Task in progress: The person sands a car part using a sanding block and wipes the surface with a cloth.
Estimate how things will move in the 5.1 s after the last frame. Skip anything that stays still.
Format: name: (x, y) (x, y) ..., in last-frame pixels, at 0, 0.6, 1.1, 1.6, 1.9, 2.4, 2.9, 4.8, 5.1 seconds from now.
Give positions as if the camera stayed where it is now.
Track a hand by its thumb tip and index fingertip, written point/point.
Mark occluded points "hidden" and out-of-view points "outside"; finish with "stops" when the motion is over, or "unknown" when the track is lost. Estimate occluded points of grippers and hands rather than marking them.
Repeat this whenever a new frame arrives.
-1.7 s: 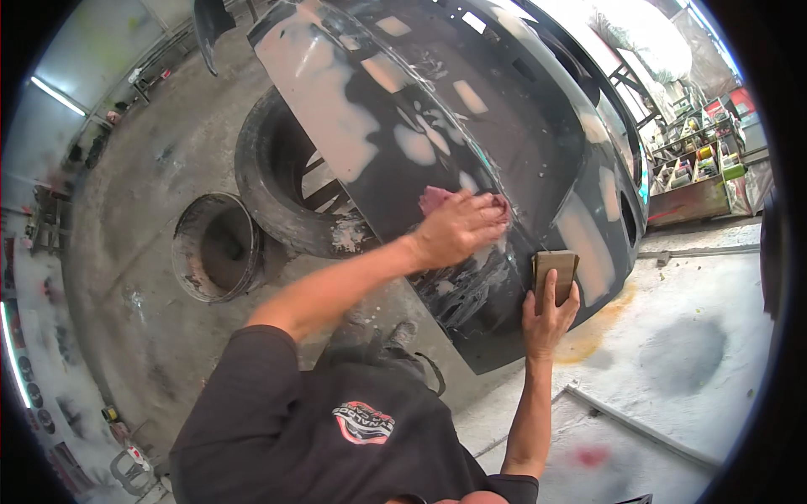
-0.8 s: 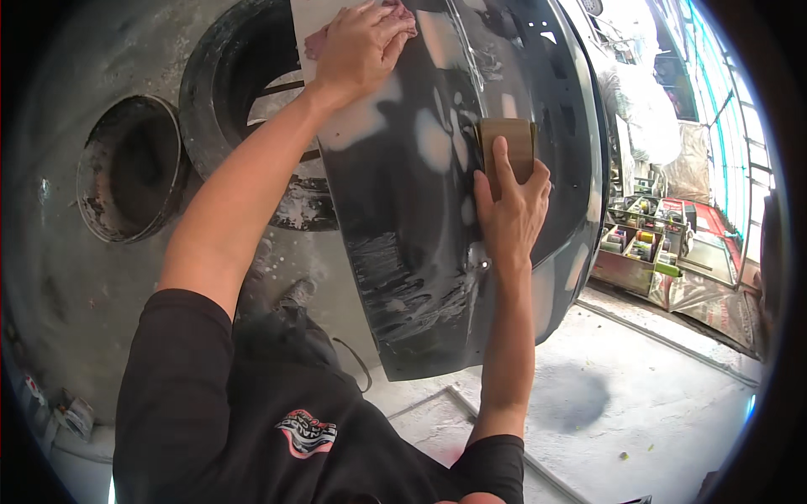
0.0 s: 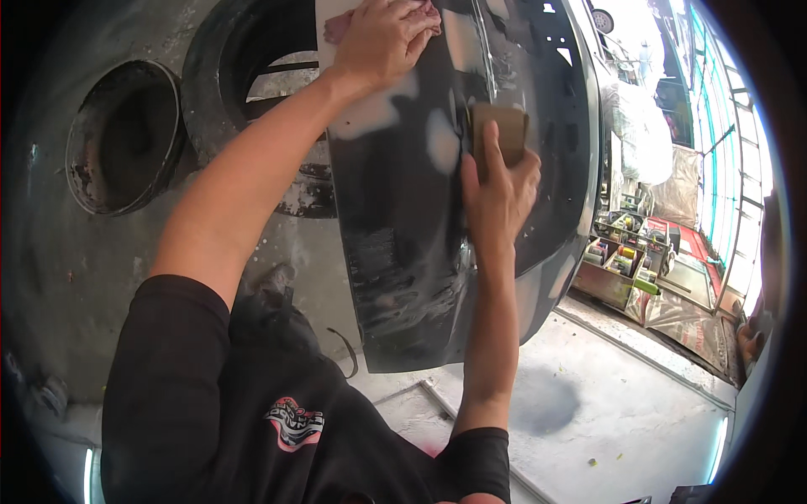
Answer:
brown sanding block: (499, 145) (476, 102) (545, 288) (550, 275) (548, 276) (548, 273) (548, 274) (498, 163) (489, 164)
left hand: (426, 30)/(428, 15) (427, 28)/(431, 7) (443, 135)/(449, 86) (490, 100)/(448, 33) (493, 158)/(462, 85) (468, 247)/(462, 185) (486, 99)/(432, 32) (439, 101)/(430, 59) (436, 101)/(429, 64)
right hand: (465, 156)/(486, 120) (452, 120)/(476, 83) (520, 288)/(552, 276) (532, 268)/(561, 264) (531, 268)/(559, 264) (531, 264)/(559, 261) (532, 266)/(561, 264) (469, 167)/(487, 131) (458, 174)/(478, 136)

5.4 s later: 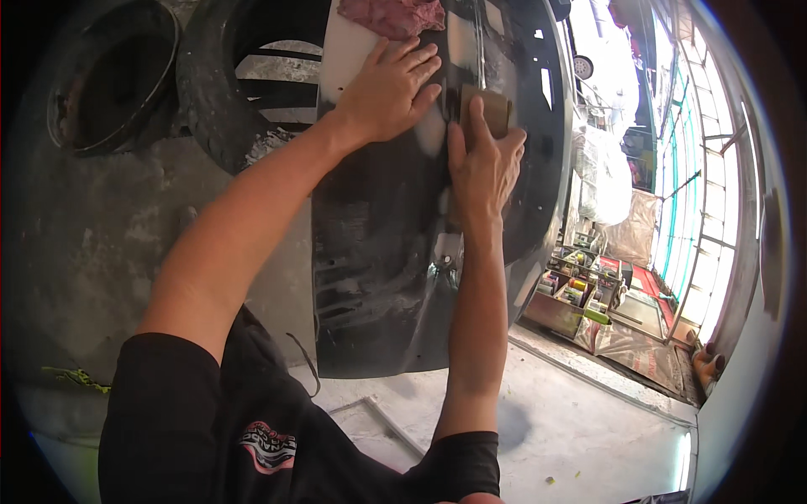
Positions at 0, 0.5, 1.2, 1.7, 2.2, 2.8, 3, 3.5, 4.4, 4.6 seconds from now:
brown sanding block: (484, 130) (482, 160) (481, 135) (492, 180) (487, 162) (482, 102) (495, 138) (490, 93) (486, 92) (476, 167)
left hand: (436, 92)/(437, 59) (431, 86)/(434, 58) (431, 83)/(435, 57) (428, 83)/(433, 57) (435, 86)/(438, 61) (435, 81)/(439, 56) (436, 84)/(439, 60) (438, 85)/(441, 60) (436, 80)/(439, 58) (423, 79)/(428, 59)
right hand: (458, 136)/(481, 109) (454, 151)/(476, 125) (452, 134)/(477, 106) (458, 169)/(483, 143) (458, 151)/(481, 126) (456, 107)/(482, 82) (461, 125)/(485, 102) (461, 91)/(487, 68) (458, 89)/(485, 69) (445, 166)/(477, 138)

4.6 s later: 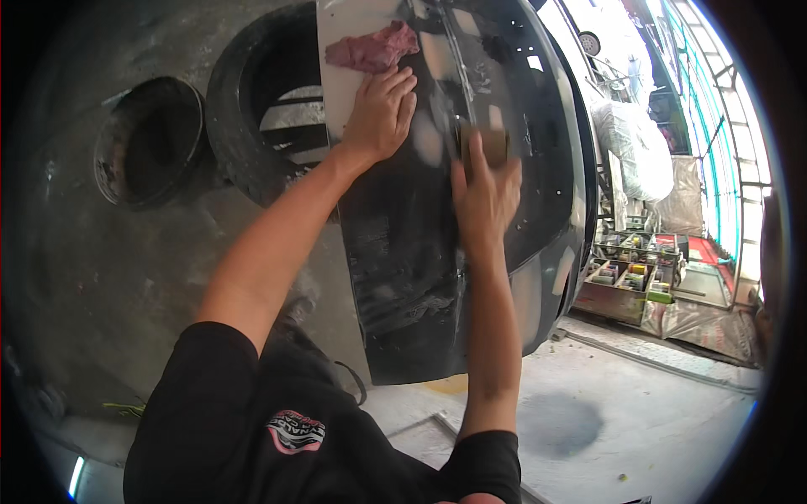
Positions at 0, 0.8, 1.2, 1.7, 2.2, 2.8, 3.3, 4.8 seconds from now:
brown sanding block: (484, 164) (535, 281) (534, 280) (537, 278) (488, 217) (504, 186) (502, 212) (389, 322)
left hand: (415, 97)/(415, 78) (474, 108)/(436, 54) (483, 176)/(454, 116) (462, 301)/(464, 244) (422, 172)/(409, 118) (429, 170)/(418, 121) (425, 165)/(411, 114) unknown
right hand: (457, 170)/(477, 137) (509, 280)/(538, 265) (508, 278)/(539, 265) (513, 275)/(541, 262) (465, 220)/(482, 190) (480, 196)/(493, 162) (477, 222)/(490, 190) (381, 319)/(386, 292)

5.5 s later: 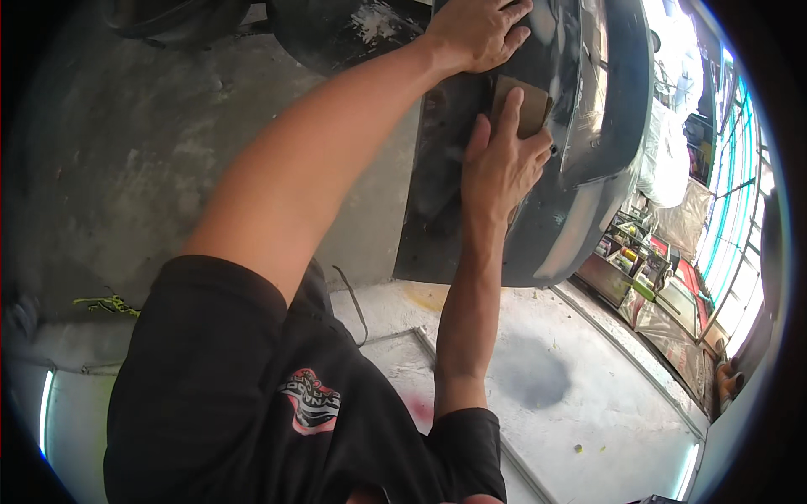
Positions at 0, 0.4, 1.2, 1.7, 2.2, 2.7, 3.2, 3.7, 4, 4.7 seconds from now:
brown sanding block: (518, 118) (520, 125) (498, 138) (521, 127) (495, 141) (447, 174) (546, 175) (558, 129) (584, 93) (561, 122)
left hand: (520, 30)/outside (518, 30)/outside (516, 25)/outside (515, 25)/outside (511, 29)/outside (510, 23)/outside (507, 28)/outside (506, 28)/outside (514, 33)/(514, 1) (511, 34)/(510, 3)
right hand: (475, 133)/(511, 96) (470, 139)/(511, 103) (456, 154)/(491, 117) (477, 143)/(517, 105) (453, 162)/(488, 122) (426, 179)/(452, 139) (512, 168)/(545, 142) (532, 128)/(561, 98) (553, 90)/(578, 60) (534, 118)/(558, 88)

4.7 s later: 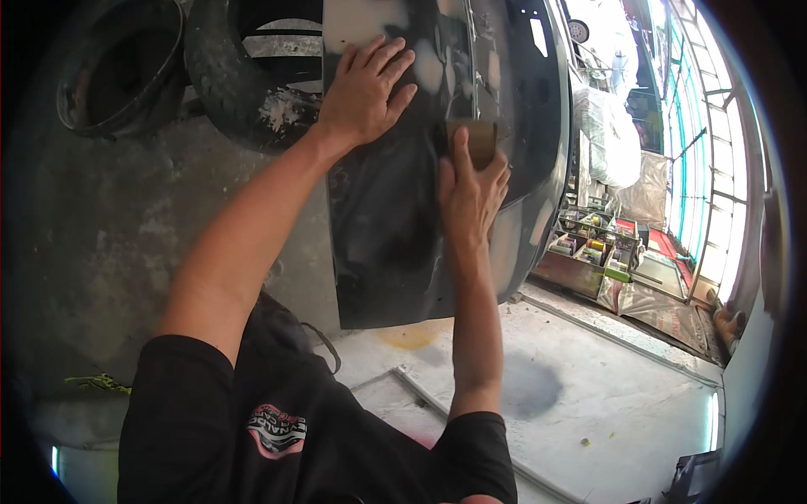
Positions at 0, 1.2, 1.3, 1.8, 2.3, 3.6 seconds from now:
brown sanding block: (473, 157) (479, 147) (489, 124) (493, 136) (486, 165) (471, 190)
right hand: (448, 160)/(464, 126) (450, 148)/(466, 113) (460, 130)/(476, 94) (465, 143)/(482, 107) (463, 176)/(481, 141) (452, 193)/(470, 161)

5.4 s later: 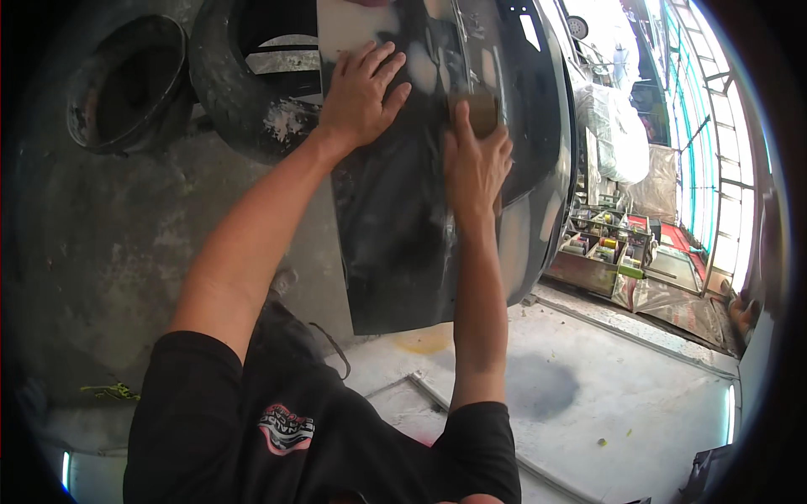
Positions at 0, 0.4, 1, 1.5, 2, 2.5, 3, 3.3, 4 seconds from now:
pink cloth: (371, 3) (371, 3) (371, 3) (371, 3) (371, 3) (371, 3) (219, 4) (115, 125) (97, 125)
brown sanding block: (477, 131) (465, 158) (510, 268) (505, 271) (503, 267) (508, 276) (513, 288) (514, 294) (505, 285)
left hand: (408, 88)/(402, 56) (402, 87)/(397, 56) (451, 256)/(460, 199) (465, 50)/outside (445, 220)/(445, 165) (389, 78)/(402, 31) outside (129, 97)/(134, 102) (111, 104)/(117, 111)
right hand: (451, 140)/(465, 105) (448, 171)/(462, 137) (487, 265)/(518, 255) (482, 268)/(511, 259) (481, 259)/(516, 252) (486, 268)/(517, 263) (496, 279)/(522, 279) (499, 282)/(526, 282) (495, 274)/(520, 277)

